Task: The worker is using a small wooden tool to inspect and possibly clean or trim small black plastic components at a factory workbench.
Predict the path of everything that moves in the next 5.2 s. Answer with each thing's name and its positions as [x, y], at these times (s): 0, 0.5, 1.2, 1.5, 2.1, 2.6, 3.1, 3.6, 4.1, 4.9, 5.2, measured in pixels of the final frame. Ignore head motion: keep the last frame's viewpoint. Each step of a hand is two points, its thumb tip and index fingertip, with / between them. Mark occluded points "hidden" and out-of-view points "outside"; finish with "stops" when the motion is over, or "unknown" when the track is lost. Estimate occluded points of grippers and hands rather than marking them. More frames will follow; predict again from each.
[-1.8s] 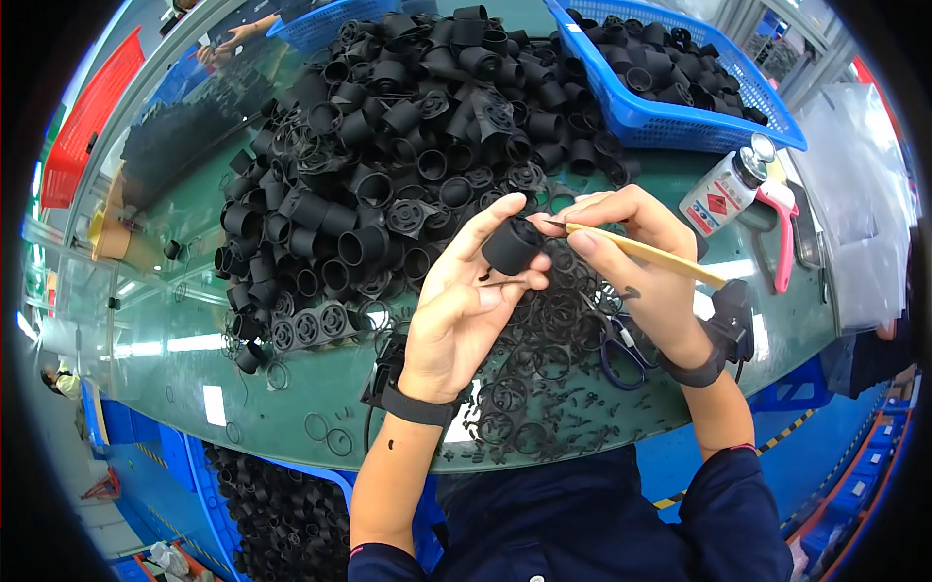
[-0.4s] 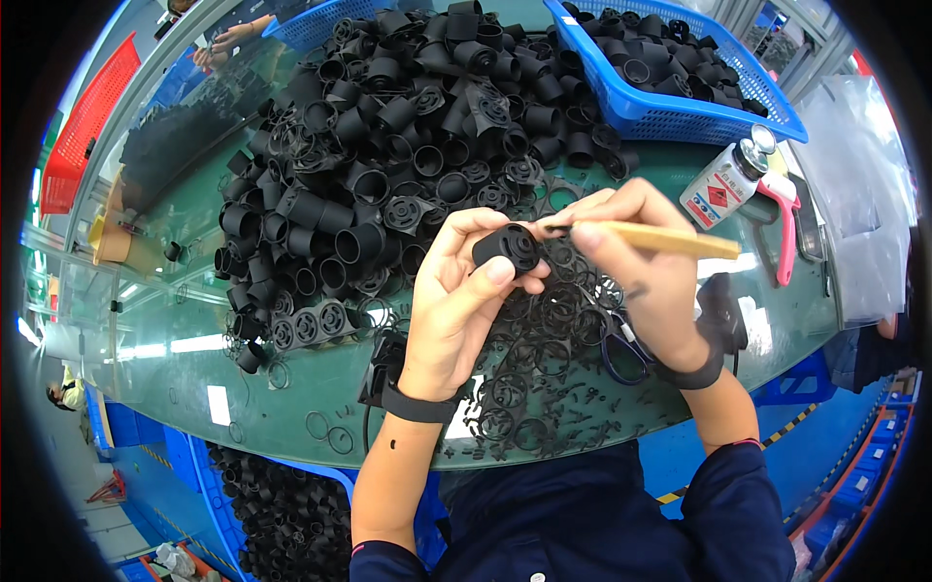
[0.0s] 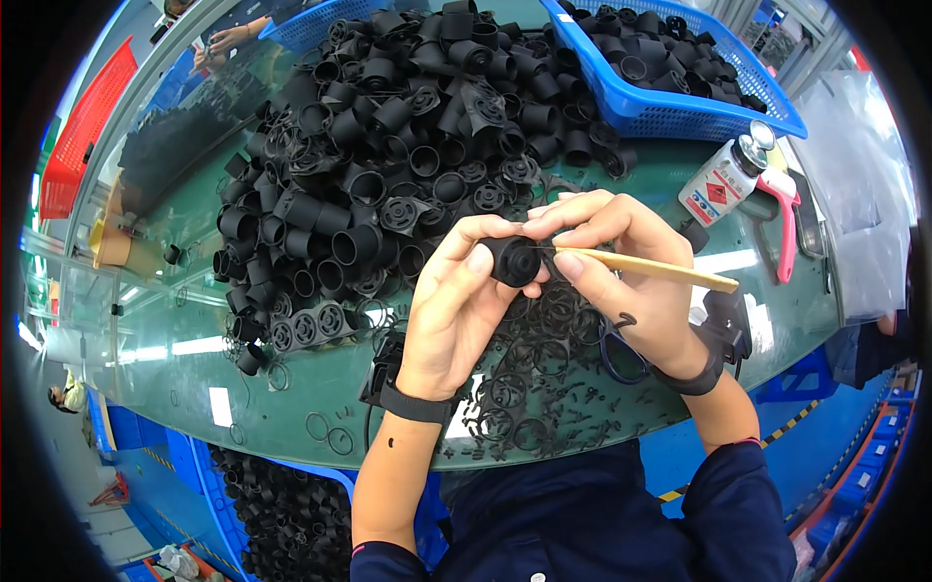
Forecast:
wooden-handled trimming knife: [641, 266] [625, 300] [639, 265] [625, 288] [640, 289] [596, 368] [639, 269] [619, 342] [641, 292] [646, 302] [649, 302]
black cylindrical plastic part: [511, 260] [514, 262] [516, 262] [520, 264] [518, 259] [508, 256] [525, 259] [516, 264] [518, 276] [518, 305] [514, 310]
left hand: [479, 255]/[509, 226] [493, 252]/[510, 227] [488, 259]/[507, 229] [498, 264]/[502, 237] [498, 261]/[515, 223] [518, 264]/[513, 226] [491, 258]/[499, 237] [514, 270]/[507, 228] [481, 239]/[530, 240] [507, 247]/[541, 276] [504, 248]/[541, 284]
right hand: [565, 263]/[562, 250] [553, 294]/[564, 279] [562, 263]/[565, 251] [550, 280]/[559, 267] [558, 281]/[568, 271] [551, 279]/[548, 276] [564, 259]/[567, 252] [553, 268]/[555, 264] [559, 282]/[565, 272] [568, 306]/[577, 295] [567, 313]/[576, 302]

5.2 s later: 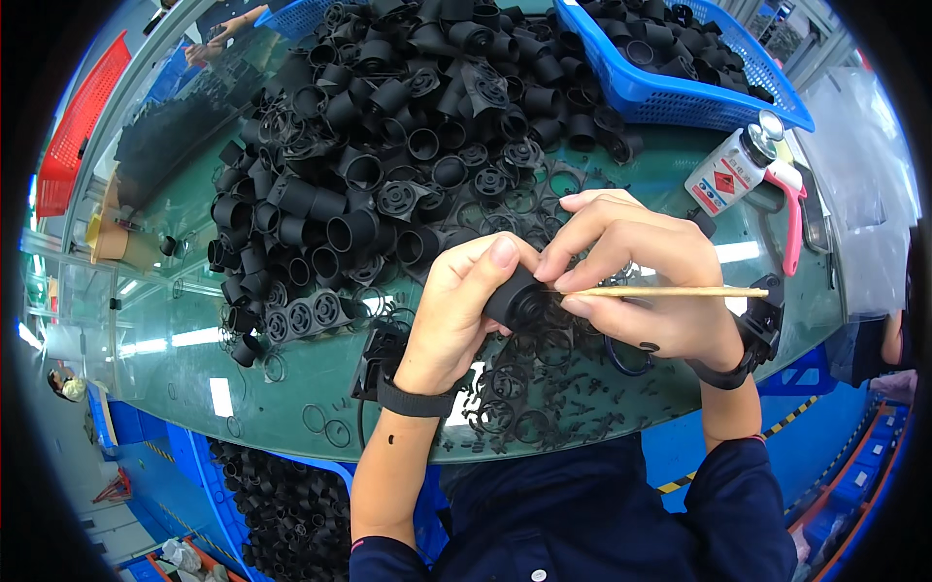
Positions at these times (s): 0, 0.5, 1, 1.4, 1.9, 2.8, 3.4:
wooden-handled trimming knife: [658, 292] [654, 319] [662, 276] [651, 265] [656, 285] [686, 232] [603, 249]
black cylindrical plastic part: [515, 298] [517, 301] [510, 283] [503, 252] [507, 256] [507, 250] [539, 246]
left hand: [505, 234]/[544, 271] [505, 233]/[544, 273] [484, 221]/[533, 250] [452, 230]/[490, 216] [467, 239]/[499, 222] [459, 225]/[501, 209] [528, 239]/[520, 228]
right hand: [572, 302]/[581, 291] [560, 306]/[570, 295] [561, 285]/[568, 270] [566, 271]/[576, 257] [571, 278]/[580, 266] [603, 212]/[609, 196] [546, 269]/[547, 232]

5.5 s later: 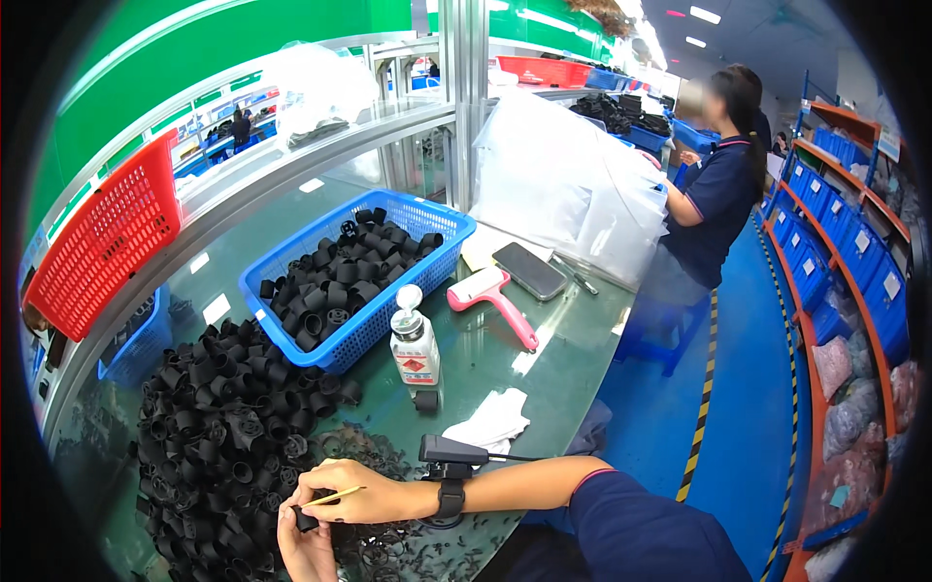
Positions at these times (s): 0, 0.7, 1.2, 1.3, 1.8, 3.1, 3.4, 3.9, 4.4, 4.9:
wooden-handled trimming knife: [332, 498] [329, 491] [334, 462] [333, 462] [330, 476] [372, 501] [379, 517] [362, 492] [368, 500] [366, 504]
left hand: [287, 509]/[301, 489] [299, 509]/[304, 496] [288, 514]/[291, 488] [286, 515]/[290, 491] [270, 521]/[275, 499] [305, 524]/[295, 494] [307, 524]/[297, 494] [302, 528]/[302, 498] [314, 525]/[305, 497] [305, 528]/[303, 497]
right hand: [311, 510]/[311, 505] [313, 491]/[318, 486] [318, 465]/[324, 460] [317, 463]/[323, 459] [313, 489]/[317, 484] [332, 516]/[329, 511] [330, 514]/[328, 513] [331, 518]/[330, 509] [335, 521]/[333, 513] [334, 523]/[330, 517]

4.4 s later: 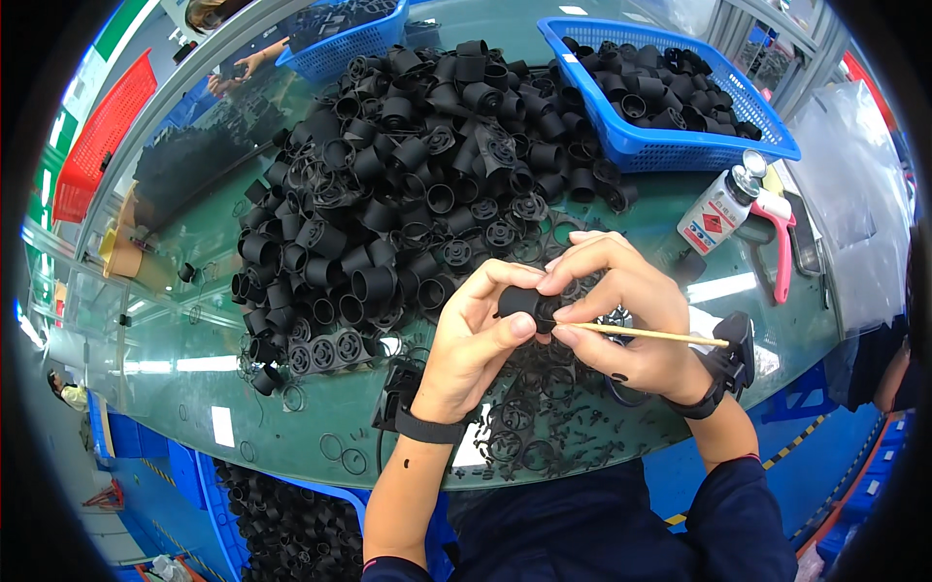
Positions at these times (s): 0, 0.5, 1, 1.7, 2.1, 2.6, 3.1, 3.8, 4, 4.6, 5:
wooden-handled trimming knife: [638, 333] [636, 337] [619, 390] [635, 317] [667, 282] [638, 309] [667, 274] [623, 377] [664, 274] [647, 291] [644, 315]
black cylindrical plastic part: [529, 308] [526, 309] [523, 303] [529, 300] [530, 292] [531, 302] [528, 295] [525, 293] [520, 291] [516, 281] [579, 360]
left hand: [533, 318]/[534, 274] [522, 317]/[533, 273] [533, 312]/[529, 274] [533, 311]/[528, 271] [519, 306]/[531, 263] [518, 304]/[524, 284] [503, 291]/[525, 259] [492, 278]/[525, 261] [481, 269]/[519, 261] [520, 289]/[508, 252] [490, 260]/[478, 266]
right hand: [564, 329]/[577, 320] [564, 332]/[574, 323] [556, 323]/[559, 319] [562, 312]/[569, 304] [597, 270]/[600, 265] [563, 312]/[570, 301] [602, 266]/[605, 266] [562, 311]/[566, 306] [603, 265]/[602, 258] [590, 237]/[562, 223] [595, 365]/[588, 337]

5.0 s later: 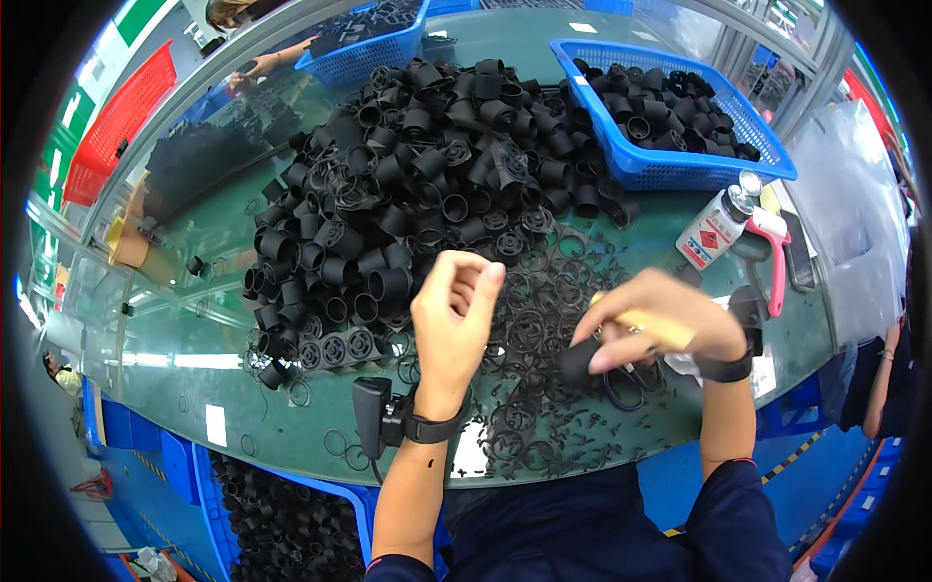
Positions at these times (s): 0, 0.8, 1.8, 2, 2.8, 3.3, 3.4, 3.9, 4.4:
wooden-handled trimming knife: [644, 323] [534, 254] [611, 300] [625, 301] [629, 325] [627, 327] [621, 334] [649, 271] [630, 327]
black cylindrical plastic part: hidden [476, 274] [525, 296] [532, 291] [528, 293] [527, 294] [528, 298] [526, 302] [534, 304]
left hand: [499, 266]/[488, 272] [479, 284]/[475, 264] [536, 310]/[526, 268] [537, 305]/[536, 262] [529, 305]/[531, 266] [531, 308]/[530, 268] [538, 310]/[534, 270] [517, 310]/[532, 271] [517, 301]/[537, 275]
right hand: [596, 368]/[590, 343] [512, 265]/[517, 233] [560, 273]/[548, 264] [573, 281]/[577, 262] [563, 313]/[569, 301] [563, 313]/[572, 304] [561, 313]/[573, 303] [598, 266]/[599, 266] [563, 324]/[574, 313]

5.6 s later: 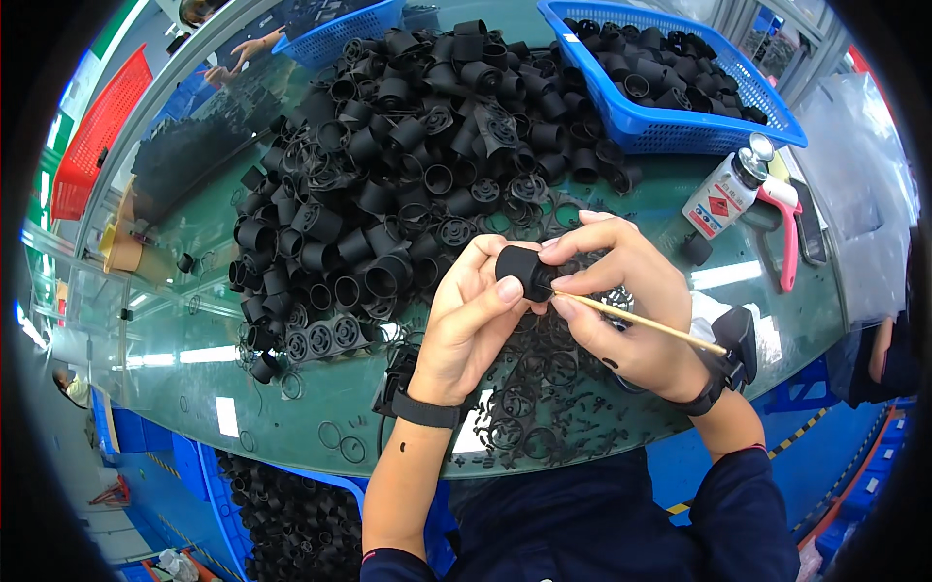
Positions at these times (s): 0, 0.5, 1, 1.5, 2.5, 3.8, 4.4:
wooden-handled trimming knife: [635, 320] [634, 333] [654, 296] [646, 299] [651, 284] [627, 324] [627, 338]
black cylindrical plastic part: [526, 272] [529, 268] [519, 264] [517, 267] [519, 268] [505, 298] [513, 310]
left hand: [514, 280]/[517, 244] [518, 275]/[535, 244] [496, 266]/[528, 250] [492, 269]/[522, 256] [487, 270]/[524, 257] [483, 249]/[531, 273] [499, 259]/[537, 290]
right hand: [561, 299]/[571, 291] [562, 296]/[567, 290] [579, 283]/[581, 270] [572, 287]/[578, 277] [581, 276]/[582, 267] [556, 331]/[556, 315] [550, 348]/[557, 333]

